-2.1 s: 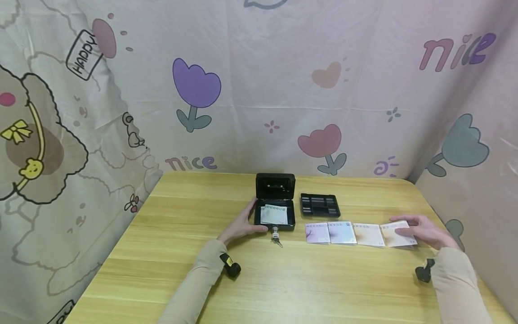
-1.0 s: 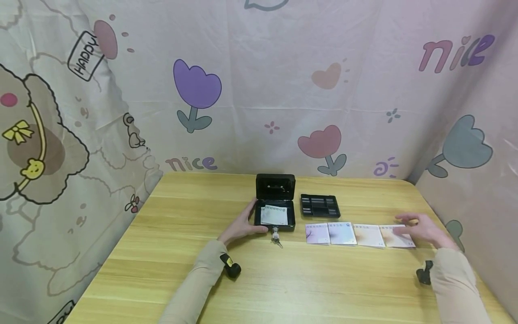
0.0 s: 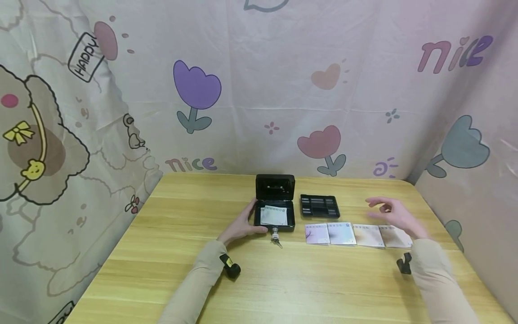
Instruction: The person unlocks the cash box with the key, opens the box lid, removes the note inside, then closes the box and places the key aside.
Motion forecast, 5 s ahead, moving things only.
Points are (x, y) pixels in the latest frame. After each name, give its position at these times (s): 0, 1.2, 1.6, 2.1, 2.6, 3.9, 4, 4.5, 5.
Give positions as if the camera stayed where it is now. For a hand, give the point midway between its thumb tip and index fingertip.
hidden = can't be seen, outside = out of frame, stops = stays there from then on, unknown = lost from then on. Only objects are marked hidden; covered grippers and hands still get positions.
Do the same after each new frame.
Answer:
right hand: (365, 209) (306, 206) (292, 206) (282, 209) (276, 212) (270, 213) stops

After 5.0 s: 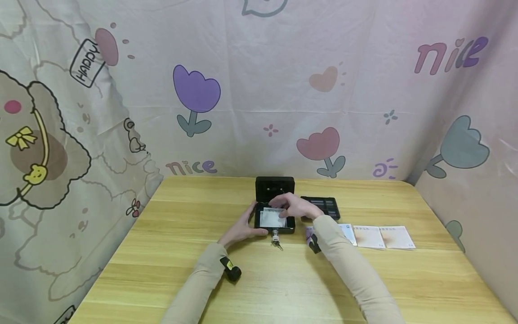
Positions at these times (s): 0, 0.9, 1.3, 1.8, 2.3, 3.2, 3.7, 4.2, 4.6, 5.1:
folded pale green banknote: (274, 218) (272, 215) (272, 214) (274, 213) (284, 214) (311, 241) (321, 256) stops
right hand: (269, 212) (268, 207) (269, 206) (273, 204) (281, 204) (308, 228) (318, 242) stops

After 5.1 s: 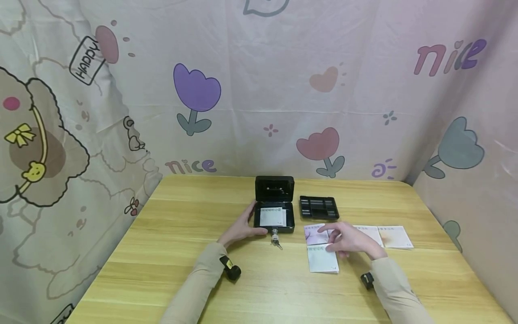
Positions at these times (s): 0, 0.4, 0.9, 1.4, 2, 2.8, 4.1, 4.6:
right hand: (319, 245) (318, 244) (321, 244) (320, 244) (322, 243) (319, 231) (279, 212) (274, 212)

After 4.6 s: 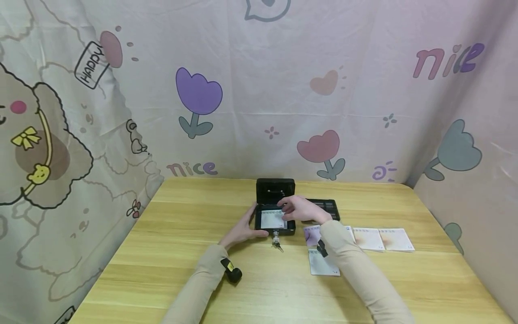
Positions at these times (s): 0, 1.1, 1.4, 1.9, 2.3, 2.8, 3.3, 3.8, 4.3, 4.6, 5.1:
folded pale green banknote: (273, 219) (269, 219) (268, 219) (267, 219) (267, 218) (267, 218) (269, 216) (273, 210) (278, 212) (286, 217) (307, 226)
right hand: (275, 214) (271, 213) (270, 211) (265, 210) (260, 212) (258, 213) (262, 210) (266, 204) (272, 204) (280, 208) (300, 215)

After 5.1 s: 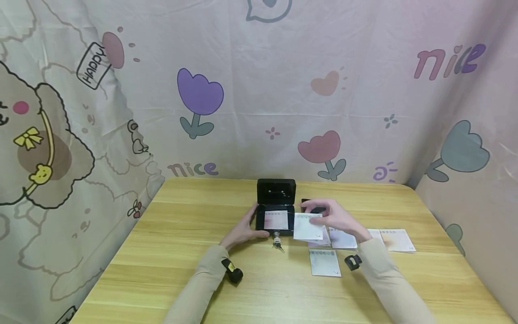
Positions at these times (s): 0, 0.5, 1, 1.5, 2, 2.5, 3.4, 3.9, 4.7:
folded pale green banknote: (308, 227) (333, 237) (349, 249) (356, 257) (355, 260) (352, 262) (352, 261) (360, 260) (360, 260)
right hand: (301, 216) (325, 225) (341, 237) (346, 245) (345, 248) (348, 247) (350, 245) (353, 241) (326, 223)

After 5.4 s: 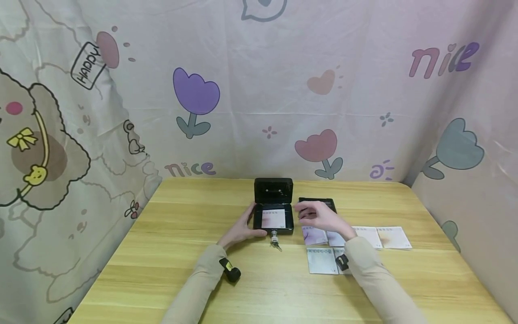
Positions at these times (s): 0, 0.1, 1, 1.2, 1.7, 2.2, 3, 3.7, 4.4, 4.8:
right hand: (292, 217) (289, 217) (276, 212) (274, 214) (271, 214) (270, 214) (269, 211) (267, 209) (261, 208) (258, 208)

